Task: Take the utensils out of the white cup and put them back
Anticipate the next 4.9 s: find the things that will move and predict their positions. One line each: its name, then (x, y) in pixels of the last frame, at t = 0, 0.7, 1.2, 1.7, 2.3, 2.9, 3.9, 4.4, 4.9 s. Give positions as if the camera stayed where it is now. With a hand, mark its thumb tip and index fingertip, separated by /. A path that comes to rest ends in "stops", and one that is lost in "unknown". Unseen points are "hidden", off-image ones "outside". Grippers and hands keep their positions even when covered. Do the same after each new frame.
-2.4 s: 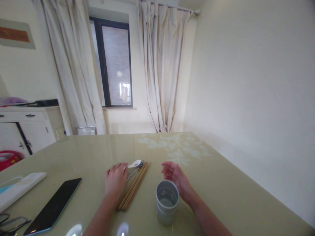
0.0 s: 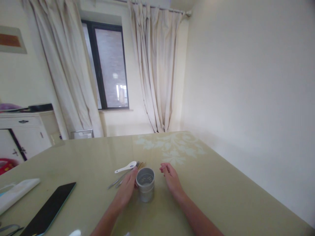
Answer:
white utensil cup: (146, 186) (155, 196) stops
wooden chopstick: hidden hidden hidden (148, 172) (176, 158) (155, 173) hidden hidden hidden
wooden chopstick: hidden hidden hidden hidden (142, 177) (156, 169) hidden hidden hidden
wooden chopstick: hidden hidden hidden hidden hidden hidden hidden (156, 169) (182, 156)
left hand: (137, 167)/(143, 178) (136, 181)/(136, 184) (136, 183)/(136, 182) (145, 177)/(144, 181) (135, 185)/(134, 186) (152, 180)/(153, 178) (134, 181)/(135, 185) (150, 178)/(151, 181) (132, 180)/(133, 184)
right hand: (162, 164)/(160, 167) (162, 164)/(157, 173) (158, 167)/(154, 177) (156, 168)/(153, 175) (185, 151)/(181, 152) (154, 170)/(152, 175) (160, 164)/(155, 171) (155, 168)/(154, 172) (188, 150)/(186, 151)

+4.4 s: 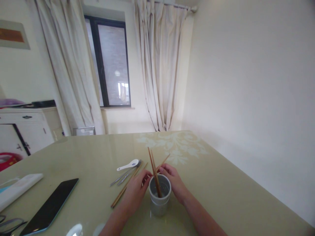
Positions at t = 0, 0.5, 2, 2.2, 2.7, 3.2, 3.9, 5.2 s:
wooden chopstick: (158, 168) (185, 155) hidden hidden hidden hidden hidden hidden
wooden chopstick: hidden hidden hidden hidden (160, 170) (186, 155) (160, 171) hidden
wooden chopstick: hidden hidden hidden hidden (124, 187) (124, 187) (124, 187) (138, 174)
left hand: (152, 177)/(153, 180) (134, 178)/(135, 182) (131, 178)/(132, 180) (131, 178)/(131, 183) (152, 179)/(153, 184) (145, 168)/(151, 172) (160, 177)/(160, 178) (132, 178)/(132, 182)
right hand: (158, 167)/(157, 172) (192, 150)/(190, 151) (176, 157)/(170, 153) (166, 161)/(161, 161) (157, 170)/(156, 174) (197, 149)/(194, 146) (159, 169)/(155, 165) (160, 167)/(160, 177)

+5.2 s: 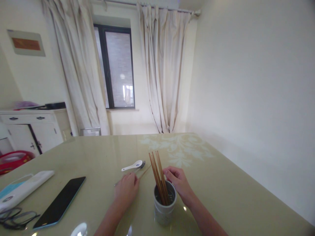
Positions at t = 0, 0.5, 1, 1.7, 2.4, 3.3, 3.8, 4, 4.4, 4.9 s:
white ceramic spoon: (134, 166) (134, 166) (134, 166) (134, 166) (134, 166) (135, 165) (133, 166) (144, 157) (163, 168) (146, 183)
wooden chopstick: (142, 175) (143, 170) (166, 165) (176, 166) hidden hidden hidden hidden hidden hidden
bunch of wooden chopsticks: (159, 178) (159, 178) (159, 178) (161, 177) (163, 178) (163, 178) (163, 178) (163, 178) (169, 178) (167, 176)
left hand: (136, 178)/(136, 183) (144, 170)/(144, 173) (157, 177)/(158, 176) (161, 177)/(165, 178) (143, 169)/(147, 170) (128, 171)/(129, 173) (126, 167)/(127, 169) (134, 168)/(136, 167) (149, 182)/(153, 180) (141, 168)/(141, 167)
right hand: (163, 168)/(163, 178) (166, 170)/(160, 171) (164, 168)/(161, 170) (178, 159)/(176, 158) (169, 166)/(167, 173) (171, 164)/(167, 169) (174, 161)/(169, 166) (174, 165)/(171, 172) (172, 169)/(170, 169) (168, 168)/(166, 169)

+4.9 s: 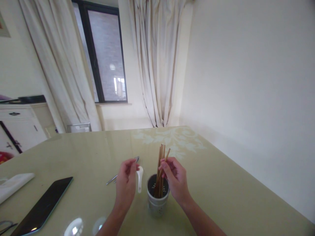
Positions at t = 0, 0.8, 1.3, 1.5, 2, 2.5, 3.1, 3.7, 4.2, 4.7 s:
white ceramic spoon: (140, 178) (133, 169) (160, 170) (166, 161) (157, 188) stops
round metal spoon: (127, 169) (127, 169) (127, 169) (127, 169) (127, 169) (128, 166) (177, 175) (174, 177) (205, 166) (241, 153)
slim metal spoon: (114, 178) (114, 178) (114, 178) (114, 178) (114, 178) (114, 178) (114, 178) (131, 161) (163, 173) (172, 164)
left hand: (135, 164)/(135, 162) (130, 174)/(133, 168) (148, 180)/(153, 173) (149, 173)/(151, 166) (149, 170)/(154, 167) (119, 168)/(119, 172) (149, 183)/(153, 179) (124, 167)/(125, 169) (153, 184)/(155, 181) (149, 180)/(152, 173)
right hand: (163, 162)/(161, 163) (159, 165)/(161, 168) (161, 168)/(157, 167) (172, 158)/(169, 159) (159, 170)/(159, 173) (166, 157)/(167, 167) (169, 169)/(161, 165) (165, 161)/(160, 164) (171, 165)/(164, 167) (176, 159)/(171, 164)

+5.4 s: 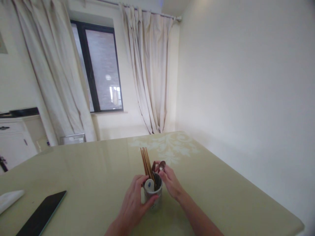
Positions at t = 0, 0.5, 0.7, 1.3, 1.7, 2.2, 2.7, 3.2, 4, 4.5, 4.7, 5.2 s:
white utensil cup: (154, 194) (180, 167) (187, 160) (188, 162) (188, 162) (188, 162) (188, 162) (173, 166) (138, 206) stops
bunch of wooden chopsticks: (147, 165) (147, 165) (147, 165) (147, 165) (147, 165) (147, 165) (147, 165) (147, 165) (130, 176) stops
left hand: (153, 193)/(148, 177) (147, 190)/(141, 169) (147, 189)/(142, 170) (151, 199)/(156, 184) (151, 202)/(159, 194) (150, 199)/(154, 197) (134, 178)/(128, 188) (140, 177)/(139, 181) (139, 173)/(140, 172) (140, 173)/(141, 171) (141, 174)/(143, 172) (138, 173)/(141, 175)

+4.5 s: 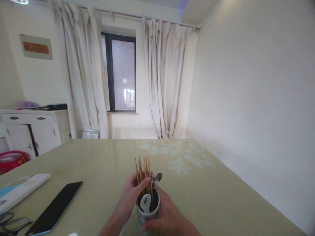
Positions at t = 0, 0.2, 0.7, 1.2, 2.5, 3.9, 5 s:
white utensil cup: (148, 212) (148, 212) (149, 210) (152, 202) (155, 199) (158, 208) (158, 208)
round metal spoon: (158, 180) (158, 180) (158, 180) (158, 180) (158, 180) (166, 177) (144, 166)
bunch of wooden chopsticks: (144, 177) (145, 177) (144, 177) (116, 170) (133, 188) (143, 181) (143, 181)
left hand: (150, 177)/(151, 175) (152, 179)/(153, 177) (149, 177)/(151, 179) (111, 163)/(116, 164) (136, 183)/(135, 182) (141, 187)/(142, 178) (132, 181)/(140, 172)
right hand: outside/(142, 184) outside/(142, 184) (141, 234)/(142, 183) (145, 216)/(149, 188) (148, 212)/(152, 181) (164, 176)/(162, 181) (164, 173)/(162, 170)

